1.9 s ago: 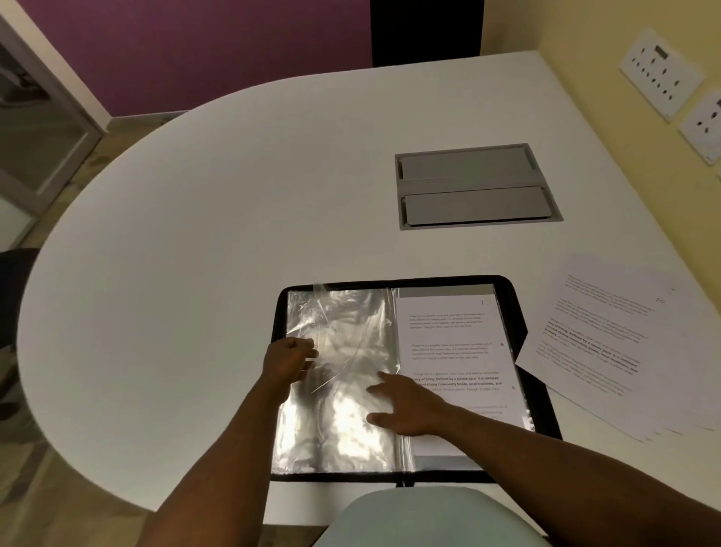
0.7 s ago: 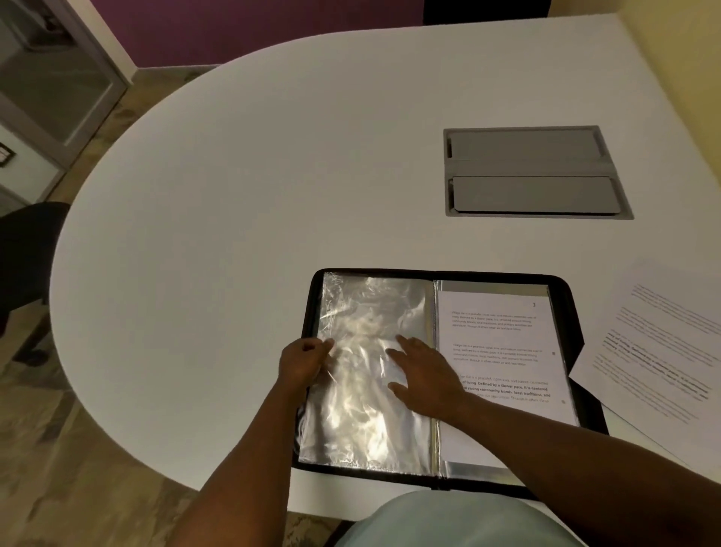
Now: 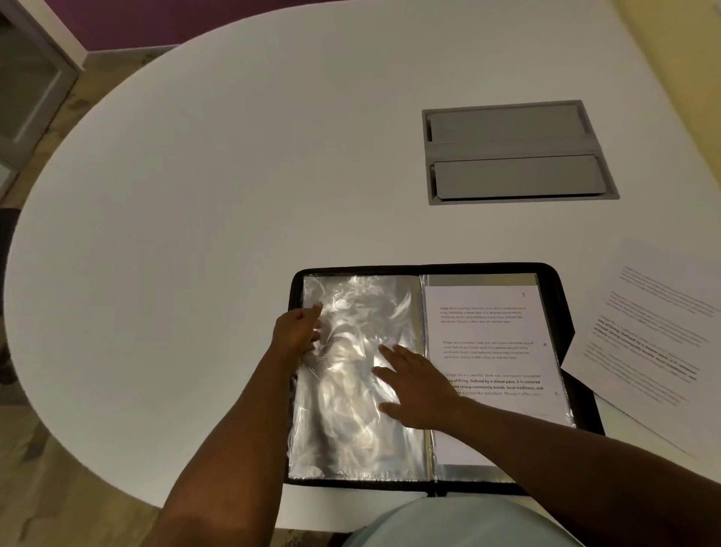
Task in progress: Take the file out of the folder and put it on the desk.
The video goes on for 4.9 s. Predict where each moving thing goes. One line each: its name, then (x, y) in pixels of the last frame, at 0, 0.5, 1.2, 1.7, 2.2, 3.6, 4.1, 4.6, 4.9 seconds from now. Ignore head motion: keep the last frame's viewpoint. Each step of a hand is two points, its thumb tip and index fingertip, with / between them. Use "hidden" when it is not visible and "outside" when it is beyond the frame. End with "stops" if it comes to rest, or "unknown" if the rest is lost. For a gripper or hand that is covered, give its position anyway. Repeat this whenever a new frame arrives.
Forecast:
printed sheet numbered 1: (495, 370) (495, 370) (495, 370) (495, 370) (493, 374) (485, 253) (548, 285) (616, 319) (660, 342)
left hand: (319, 304)/(321, 321) (302, 287)/(292, 288) (344, 322)/(336, 313) (459, 307)/(457, 278) (459, 299)/(458, 295) (462, 284)/(466, 272) unknown
right hand: (378, 403)/(372, 361) (374, 435)/(359, 394) (418, 367)/(418, 337) (503, 314)/(520, 278) (494, 316)/(492, 309) (509, 180)/(512, 175) unknown

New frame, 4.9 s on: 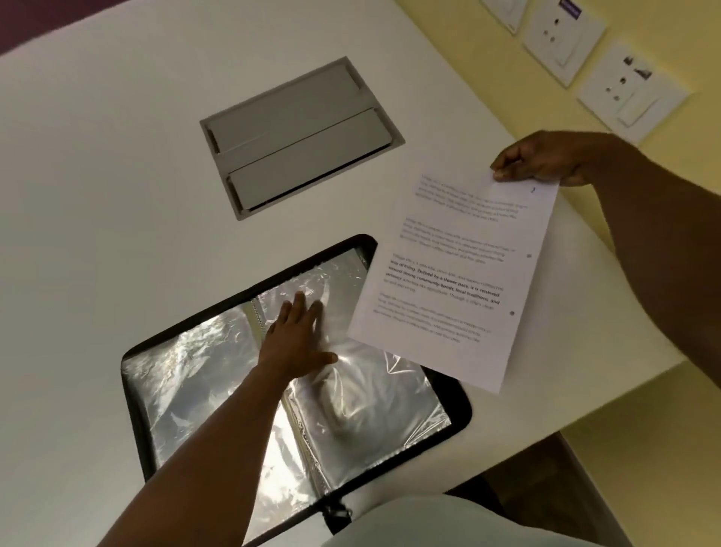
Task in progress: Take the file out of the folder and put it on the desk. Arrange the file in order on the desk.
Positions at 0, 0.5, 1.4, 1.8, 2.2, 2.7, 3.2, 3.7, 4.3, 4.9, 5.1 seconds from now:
printed sheet numbered 1: (456, 271) (482, 266) stops
left hand: (337, 356)/(316, 296) (339, 359)/(315, 296) (334, 347)/(302, 308) (248, 427)/(216, 419) (216, 461)/(169, 485) (183, 478)/(180, 469) (331, 412)/(339, 413) (349, 426)/(316, 366) (380, 374)/(343, 329) (456, 269)/(415, 233) (453, 259)/(414, 242)
right hand: (493, 181)/(489, 177) (507, 190)/(506, 189) (393, 351)/(389, 336) (375, 423)/(370, 394) (306, 457)/(299, 422) (276, 449)/(278, 416) (342, 342)/(309, 364) (406, 360)/(416, 365) (466, 318)/(477, 306) (539, 256)/(582, 256) (531, 255)/(556, 257)

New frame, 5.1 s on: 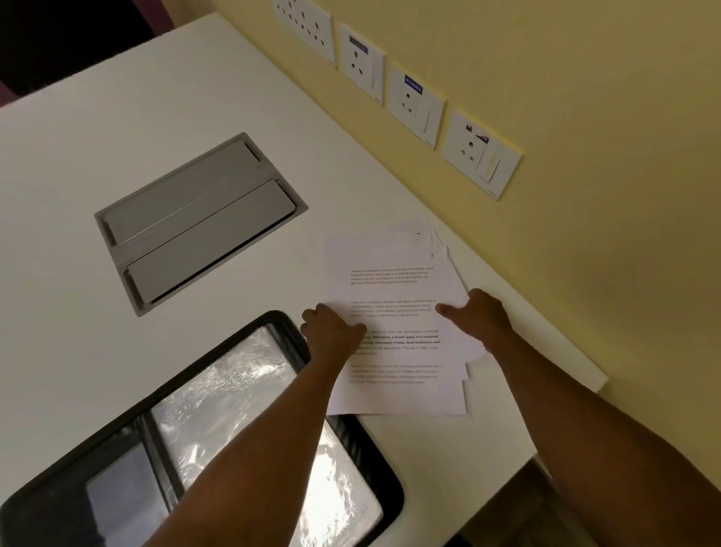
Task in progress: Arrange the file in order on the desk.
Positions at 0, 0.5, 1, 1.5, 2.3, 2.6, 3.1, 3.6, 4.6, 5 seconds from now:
black zip folder with clear sleeves: (189, 498) (189, 498) (189, 498) (189, 498) (189, 498) (189, 498) (189, 498) (189, 498) (208, 514) (229, 493)
printed sheet numbered 1: (394, 327) (399, 306) (373, 205) (369, 198) (370, 197) (325, 182) (156, 257) (142, 296) stops
stack of printed papers: (397, 320) (399, 299) (376, 188) (369, 195) (371, 194) (326, 182) (158, 256) (144, 296) stops
left hand: (363, 324)/(324, 311) (348, 287)/(319, 286) (312, 224)/(307, 197) (317, 230)/(299, 204) (326, 246)/(316, 228) (291, 247)/(282, 235) (127, 308)/(127, 298) (106, 333)/(84, 339) outside outside
right hand: (438, 307)/(465, 303) (438, 313)/(428, 297) (414, 214)/(418, 190) (425, 212)/(422, 192) (408, 238)/(413, 212) (384, 231)/(381, 219) (213, 258)/(217, 254) (194, 286)/(210, 276) (255, 513)/(249, 461) (284, 493)/(274, 443)

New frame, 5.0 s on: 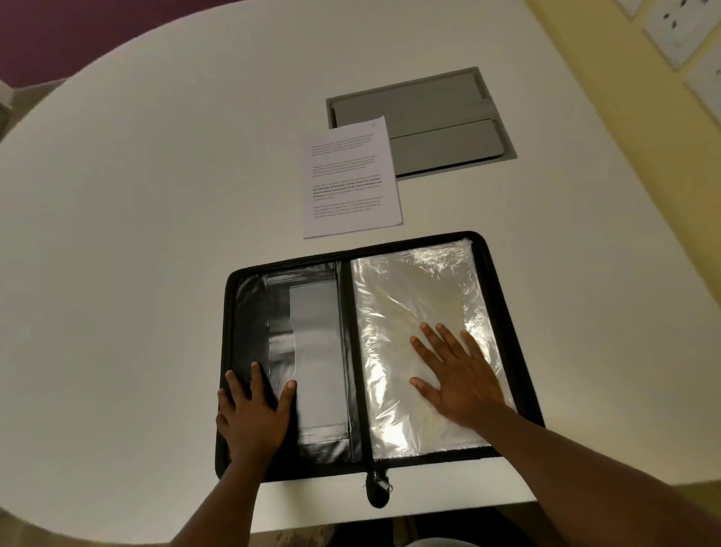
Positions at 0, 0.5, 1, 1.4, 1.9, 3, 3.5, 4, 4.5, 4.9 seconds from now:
black zip folder with clear sleeves: (356, 359) (444, 351) (505, 355) (524, 352) (531, 349) (571, 339) stops
printed sheet numbered 1: (348, 178) (348, 178) (348, 178) (348, 178) (348, 178) (348, 178) (347, 178) (347, 177) (332, 283) (309, 379)
stack of printed papers: (349, 179) (349, 179) (349, 179) (349, 179) (349, 179) (349, 179) (348, 177) (347, 176) (331, 282) (306, 381)
left hand: (289, 384)/(252, 364) (378, 379)/(342, 353) (441, 385)/(406, 352) (469, 385)/(430, 352) (485, 387)/(442, 346) (331, 236)/(301, 231) (328, 189)/(296, 188) (317, 192)/(294, 189) (277, 297)/(287, 297) (255, 396)/(263, 392)
right hand: (415, 378)/(417, 338) (524, 357)/(531, 319) (607, 348)/(620, 313) (636, 343)/(644, 308) (642, 337)/(649, 302) (396, 220)/(410, 209) (376, 179)/(397, 170) (383, 172)/(385, 170) (377, 278)/(374, 275) (352, 372)/(358, 364)

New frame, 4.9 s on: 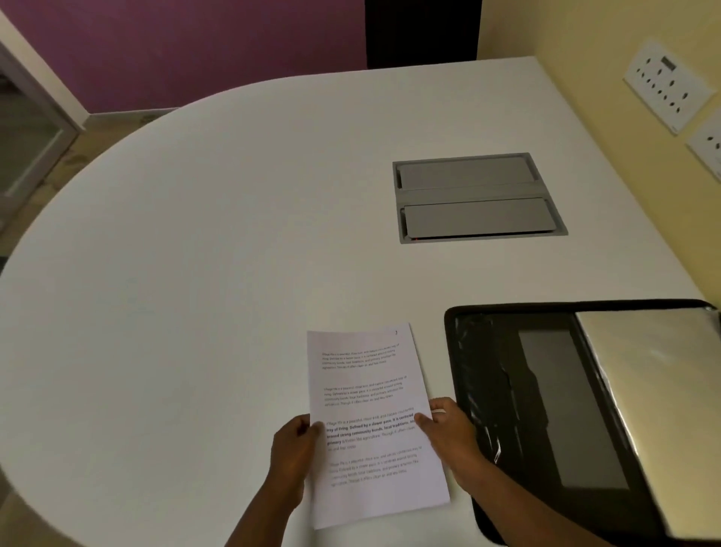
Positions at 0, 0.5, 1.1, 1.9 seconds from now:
printed sheet numbered 1: (371, 420) (358, 441) (400, 393) (356, 249)
stack of printed papers: (372, 421) (357, 447) (347, 452) (349, 430)
left hand: (317, 429)/(326, 426) (309, 447)/(302, 460) (302, 432)/(292, 440) (297, 271)/(297, 262)
right hand: (416, 417)/(422, 411) (413, 431)/(421, 450) (445, 396)/(446, 403) (405, 249)/(402, 253)

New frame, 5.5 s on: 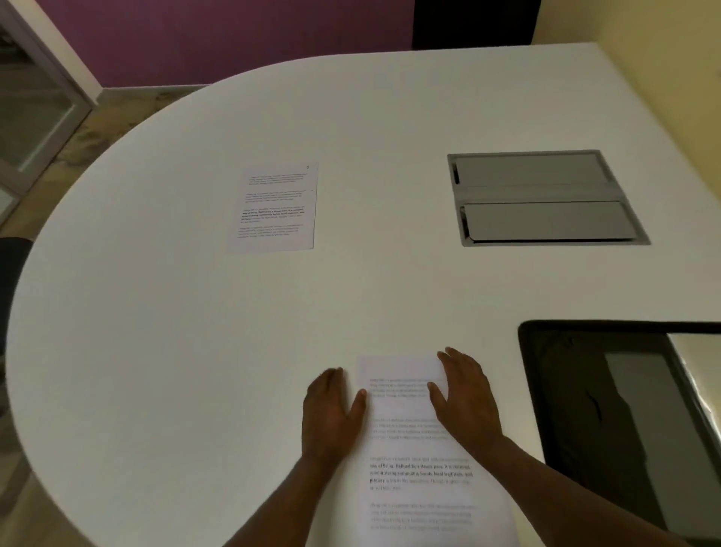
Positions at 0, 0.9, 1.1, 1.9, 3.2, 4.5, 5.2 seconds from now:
stack of printed papers: (422, 462) (422, 462) (422, 462) (391, 440) (382, 440) (384, 442) (391, 443)
left hand: (362, 389)/(338, 371) (379, 458)/(351, 434) (384, 465)/(372, 430) (427, 433)/(428, 452) (444, 421)/(438, 435) (458, 420)/(434, 417) (423, 408)/(414, 437)
right hand: (429, 384)/(443, 358) (471, 456)/(492, 435) (470, 454)/(491, 430) (478, 446)/(471, 431) (466, 453)/(465, 448) (466, 442)/(453, 444) (473, 445)/(476, 426)

